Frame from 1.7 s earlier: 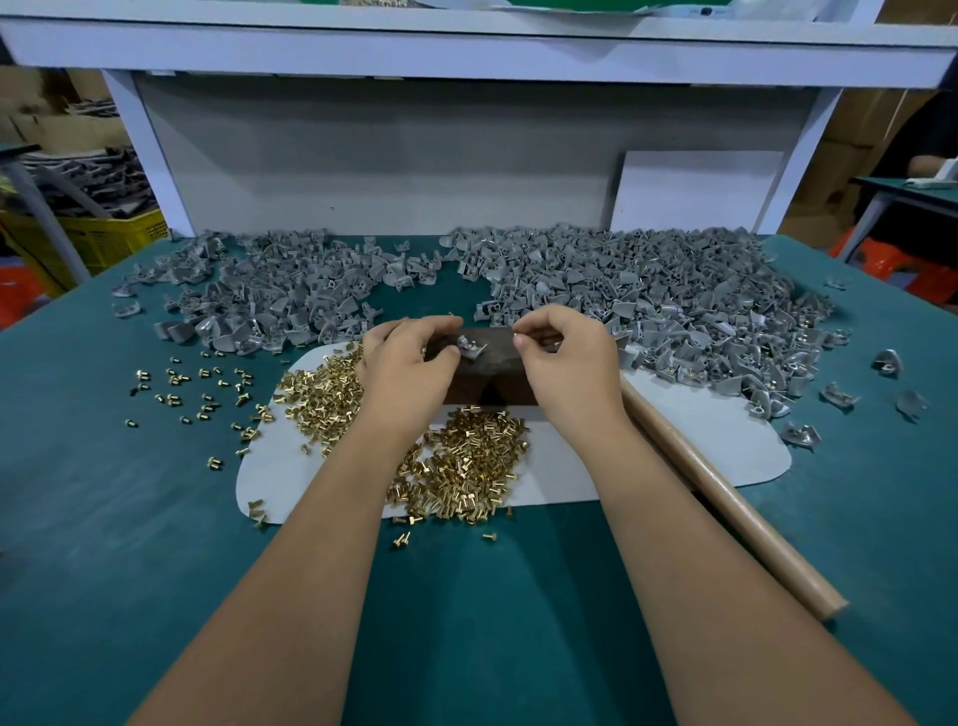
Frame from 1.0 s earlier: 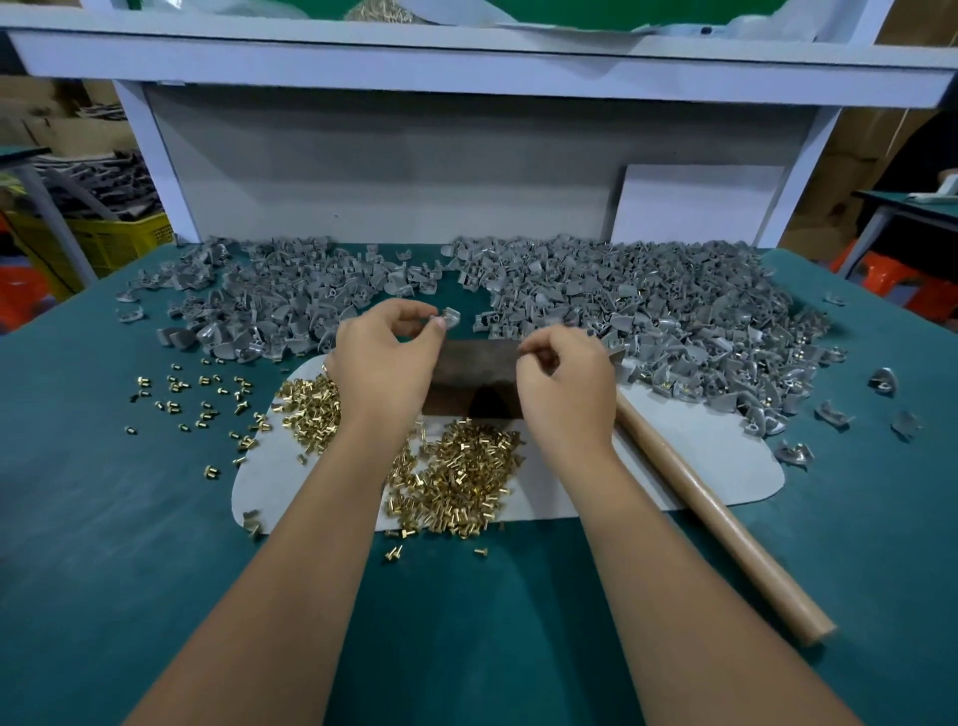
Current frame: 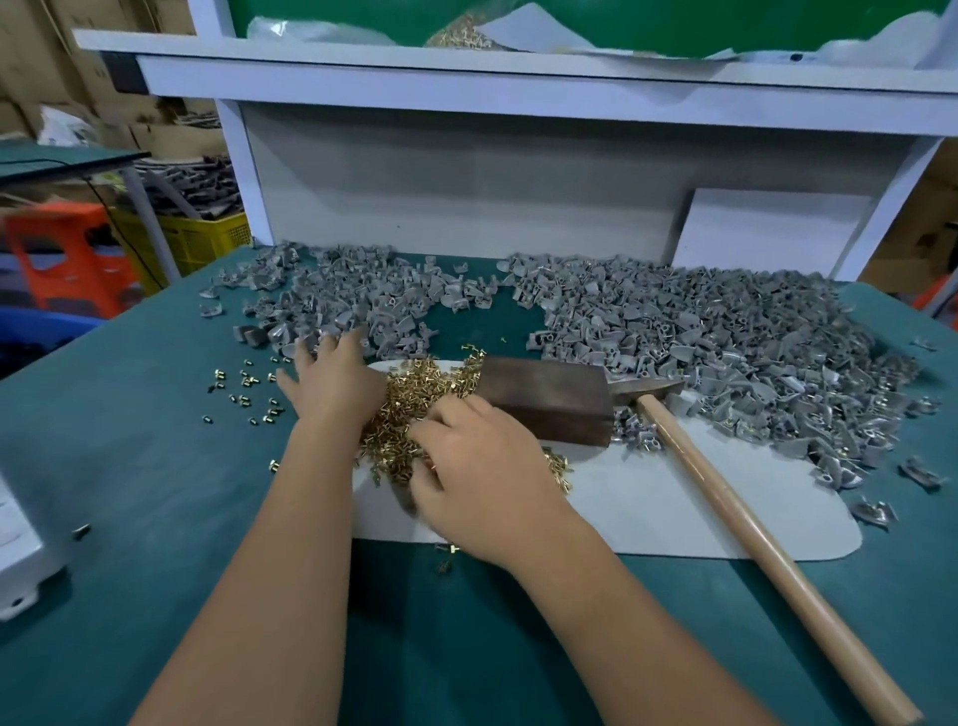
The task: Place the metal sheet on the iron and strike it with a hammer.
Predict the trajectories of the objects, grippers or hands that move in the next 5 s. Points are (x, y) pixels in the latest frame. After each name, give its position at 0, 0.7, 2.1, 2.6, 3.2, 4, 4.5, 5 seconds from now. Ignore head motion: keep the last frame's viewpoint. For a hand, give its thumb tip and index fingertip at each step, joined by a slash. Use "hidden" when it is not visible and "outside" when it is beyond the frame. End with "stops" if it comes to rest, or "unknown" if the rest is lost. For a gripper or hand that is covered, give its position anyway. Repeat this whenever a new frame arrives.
left hand: (353, 378)/(352, 324) (374, 354)/(390, 359) (508, 374)/(536, 348) (547, 380)/(542, 343) (537, 357)/(549, 365) (536, 377)/(541, 376) stops
right hand: (419, 454)/(422, 444) (414, 453)/(423, 453) (553, 386)/(559, 339) (558, 384)/(559, 338) (546, 371)/(550, 334) (550, 368)/(542, 367) (550, 372)/(541, 373) (543, 373)/(534, 372)

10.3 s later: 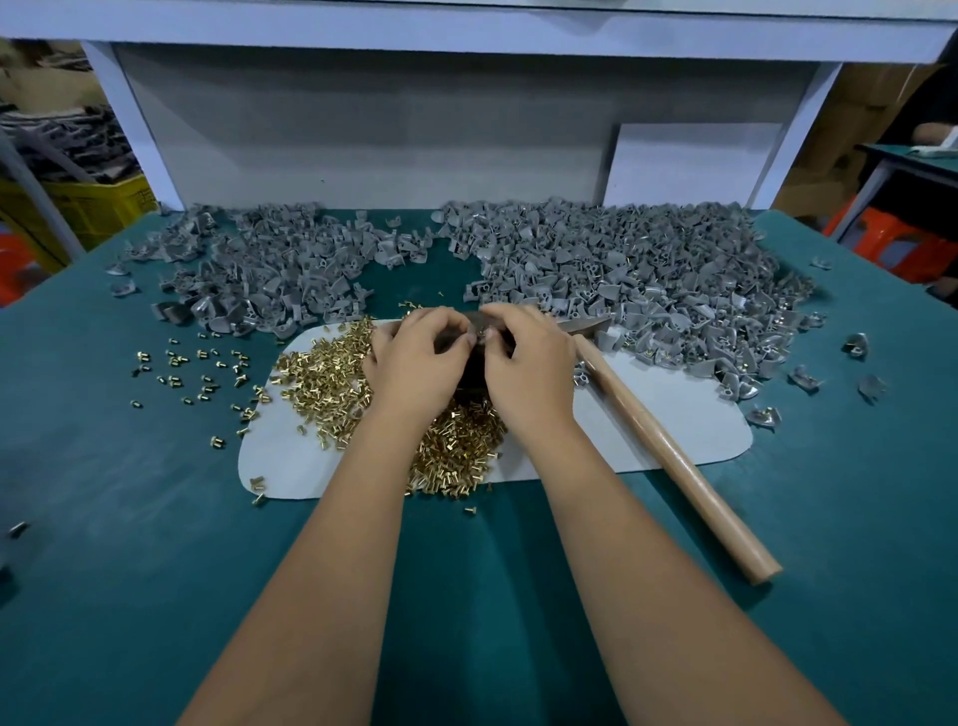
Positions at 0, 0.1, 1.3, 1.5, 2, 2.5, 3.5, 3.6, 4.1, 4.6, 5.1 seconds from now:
wooden-handled hammer: (656, 440) (656, 440) (606, 317) (616, 343) (612, 369) (607, 382) (608, 402) (607, 387) (605, 404) (599, 399) (605, 408)
right hand: (492, 328)/(477, 306) (500, 329)/(483, 305) (570, 296)/(579, 284) (564, 308)/(559, 280) (571, 349)/(549, 267) (557, 368)/(530, 285) (556, 371)/(532, 290) (554, 377)/(531, 295) (558, 369)/(521, 293) (554, 382)/(528, 297) (550, 372)/(529, 292)

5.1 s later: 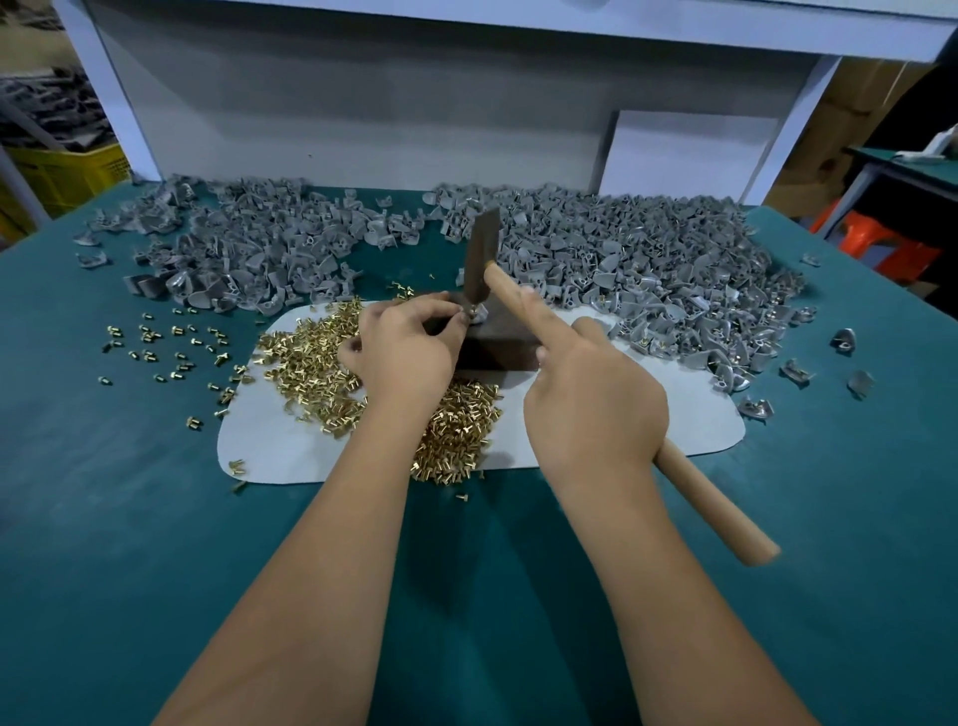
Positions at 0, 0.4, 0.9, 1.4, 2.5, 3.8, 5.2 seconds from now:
wooden-handled hammer: (605, 392) (619, 369) (654, 415) (647, 426) (647, 426) (646, 430) (619, 351)
right hand: (547, 356)/(528, 272) (582, 341)/(577, 258) (616, 370)/(615, 362) (471, 293)/(472, 298) (484, 300)/(481, 307) (607, 374)/(623, 366) (553, 310)/(514, 224)

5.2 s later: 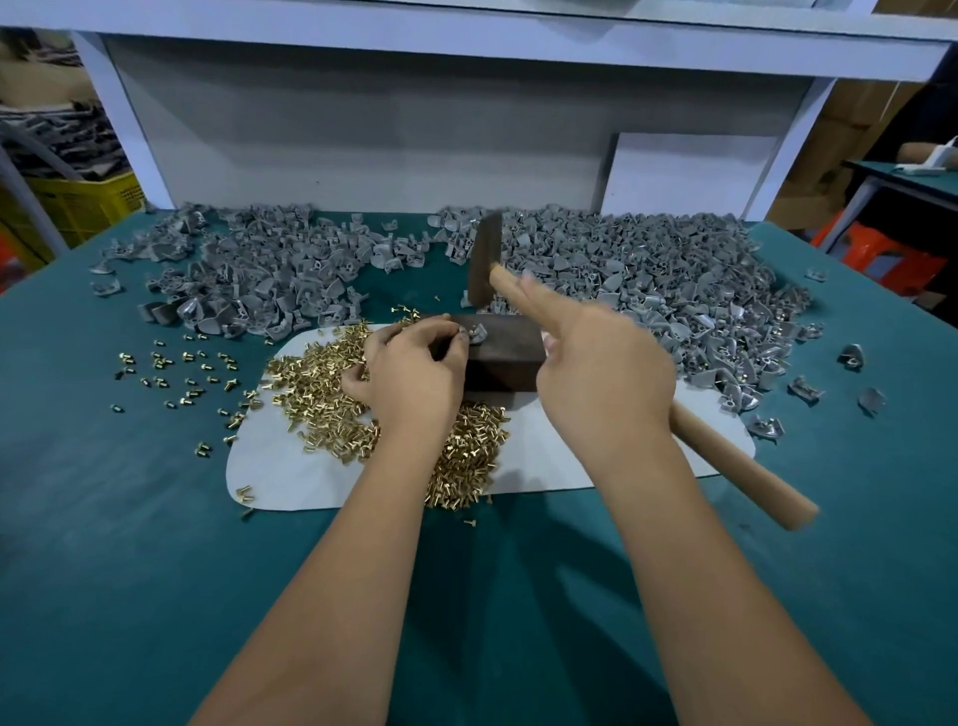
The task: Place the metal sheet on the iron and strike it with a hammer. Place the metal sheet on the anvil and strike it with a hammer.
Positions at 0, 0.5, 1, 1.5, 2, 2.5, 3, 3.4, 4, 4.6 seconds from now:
wooden-handled hammer: (626, 377) (627, 371) (621, 399) (641, 417) (650, 434) (651, 439) stops
small bent gray metal sheet: (476, 332) (477, 333) (477, 334) (472, 333) (475, 337) (491, 316) hidden hidden hidden hidden
left hand: (455, 325)/(456, 323) (458, 326)/(457, 325) (459, 327)/(463, 330) (455, 327)/(466, 332) (458, 325)/(466, 331) (477, 313)/(485, 298) (450, 330)/(474, 309) (295, 356)/(306, 298) (321, 325)/(333, 320) (308, 316)/(321, 310)
right hand: (559, 335)/(518, 252) (561, 336)/(521, 248) (550, 354)/(507, 271) (609, 375)/(612, 325) (583, 353)/(591, 332) (482, 330)/(491, 315) (506, 287)/(527, 239) (384, 362)/(364, 332) (378, 396)/(361, 395) (385, 371)/(373, 366)

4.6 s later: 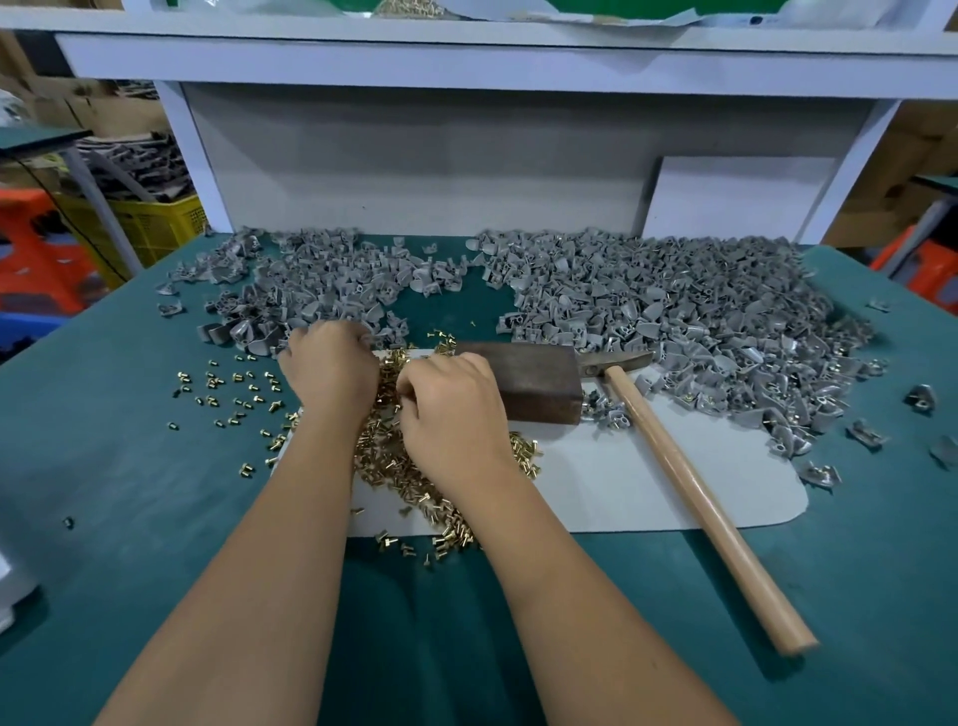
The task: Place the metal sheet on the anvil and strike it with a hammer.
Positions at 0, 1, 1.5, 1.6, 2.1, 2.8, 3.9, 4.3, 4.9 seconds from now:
left hand: (348, 340)/(361, 334) (517, 357)/(514, 353) (524, 360)/(517, 361) (497, 352)/(502, 348) (495, 372)/(513, 334) (517, 378)/(521, 340) (515, 372)/(518, 366) stops
right hand: (419, 400)/(408, 395) (551, 358)/(544, 342) (540, 362)/(529, 348) (542, 361)/(532, 349) (545, 366)/(535, 337) (536, 370)/(512, 315) (530, 364)/(520, 369) (540, 354)/(523, 370) (528, 361)/(522, 367)

